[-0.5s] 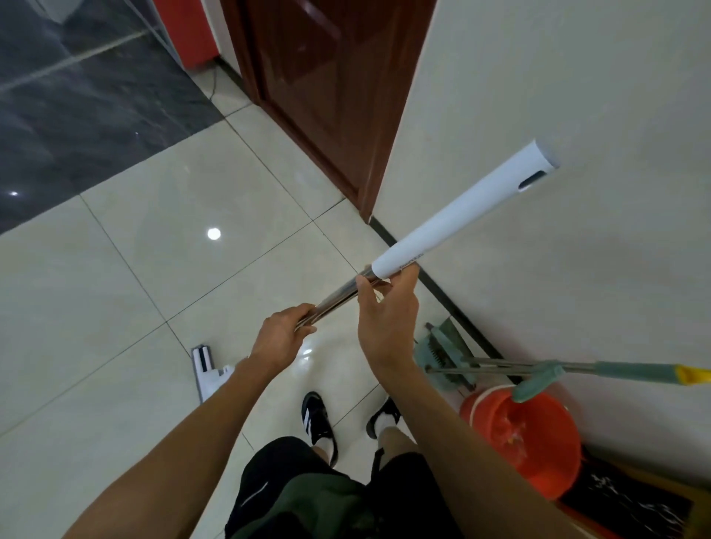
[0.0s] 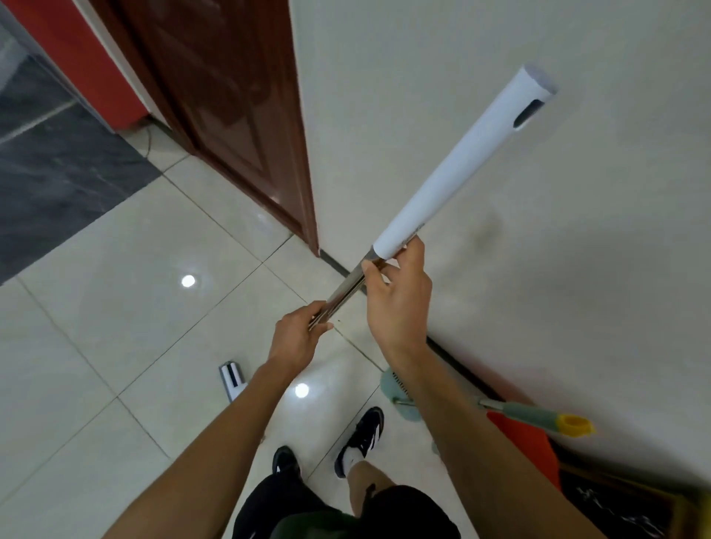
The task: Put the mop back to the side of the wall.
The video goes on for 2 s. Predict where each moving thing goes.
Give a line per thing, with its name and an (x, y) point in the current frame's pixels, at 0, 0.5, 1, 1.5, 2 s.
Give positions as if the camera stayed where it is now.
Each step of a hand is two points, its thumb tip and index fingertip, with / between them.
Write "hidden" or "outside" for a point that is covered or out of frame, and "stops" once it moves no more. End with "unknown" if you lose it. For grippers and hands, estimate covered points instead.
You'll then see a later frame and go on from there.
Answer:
white mop with metal pole: (344, 291) (414, 228) (464, 189) (466, 164) (470, 158)
left hand: (330, 323)/(331, 308) (393, 267)/(388, 253) (448, 223)/(442, 213) (450, 204)/(437, 200) (453, 202)/(444, 191)
right hand: (369, 264)/(394, 235) (444, 189)/(502, 139) (509, 143)/(575, 90) (514, 128)/(559, 72) (498, 138)/(544, 88)

